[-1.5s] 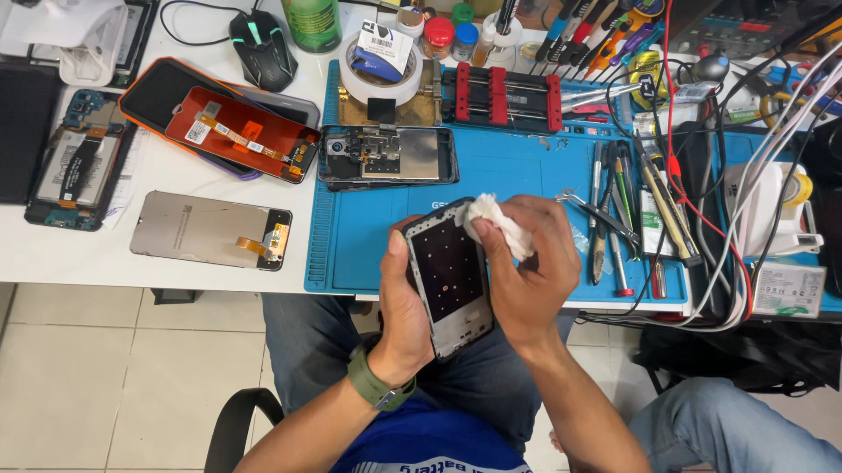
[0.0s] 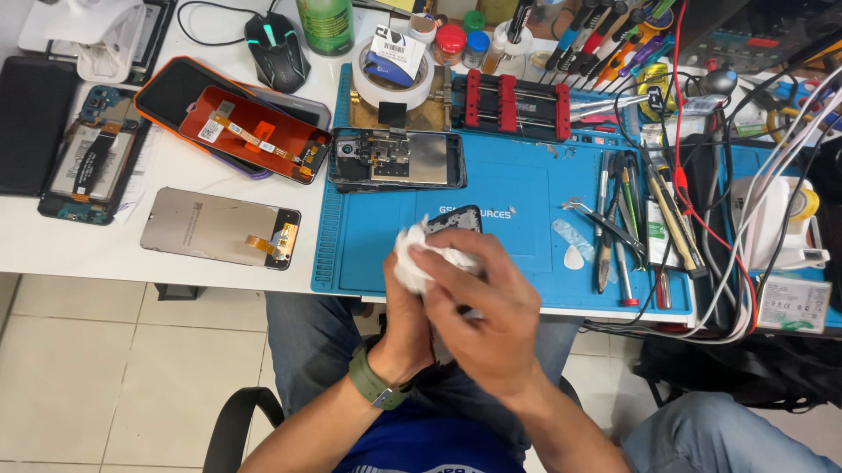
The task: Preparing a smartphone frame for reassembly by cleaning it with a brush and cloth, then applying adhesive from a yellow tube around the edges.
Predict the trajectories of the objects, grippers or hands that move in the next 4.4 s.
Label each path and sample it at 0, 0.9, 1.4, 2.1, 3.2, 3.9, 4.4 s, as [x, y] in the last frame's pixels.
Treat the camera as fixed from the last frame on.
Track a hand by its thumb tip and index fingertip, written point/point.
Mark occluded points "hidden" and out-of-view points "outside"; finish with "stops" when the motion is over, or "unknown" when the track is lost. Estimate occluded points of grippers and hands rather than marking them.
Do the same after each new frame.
black and silver smartphone frame: [451, 269] [427, 262] [443, 274] [446, 266] [443, 273] [403, 244] [393, 237]
crumpled white cleaning cloth: [424, 259] [457, 359] [432, 379] [409, 293] [455, 271] [460, 318] [428, 373]
left hand: [416, 256]/[453, 247] [379, 198]/[458, 215] [417, 199]/[479, 236] [422, 202]/[446, 258] [400, 197]/[469, 216] [331, 194]/[418, 190] [318, 210]/[399, 188]
right hand: [450, 272]/[429, 251] [485, 359]/[446, 356] [468, 370]/[433, 370] [450, 319]/[416, 304] [482, 300]/[464, 281] [471, 347]/[461, 336] [459, 390]/[444, 377]

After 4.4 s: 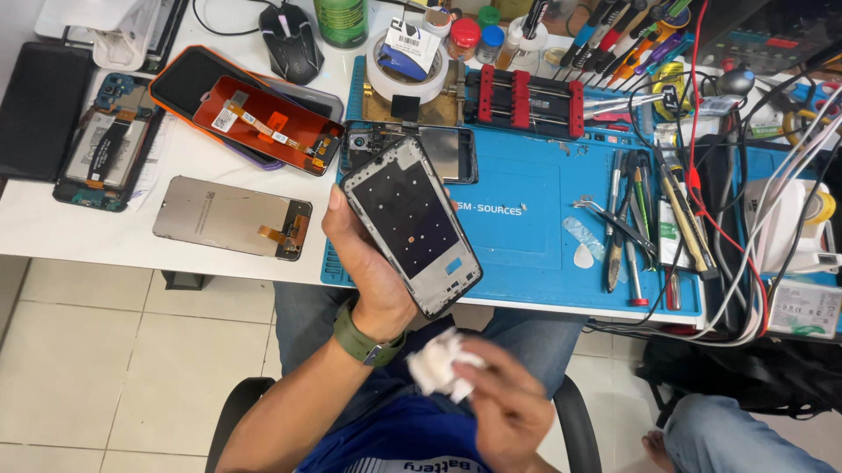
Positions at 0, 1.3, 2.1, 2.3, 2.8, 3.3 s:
black and silver smartphone frame: [410, 227] [467, 294] [463, 281] [454, 279] [456, 264] [451, 253]
crumpled white cleaning cloth: [441, 364] [500, 223] [616, 173] [840, 73] [702, 8] outside
left hand: [337, 199]/[417, 179] [419, 244]/[453, 242] [408, 211]/[492, 228] [399, 211]/[484, 226] [402, 199]/[483, 213] [399, 191]/[478, 206]
right hand: [471, 382]/[457, 368] [521, 229]/[487, 223] [627, 203]/[642, 178] [810, 110]/outside unknown

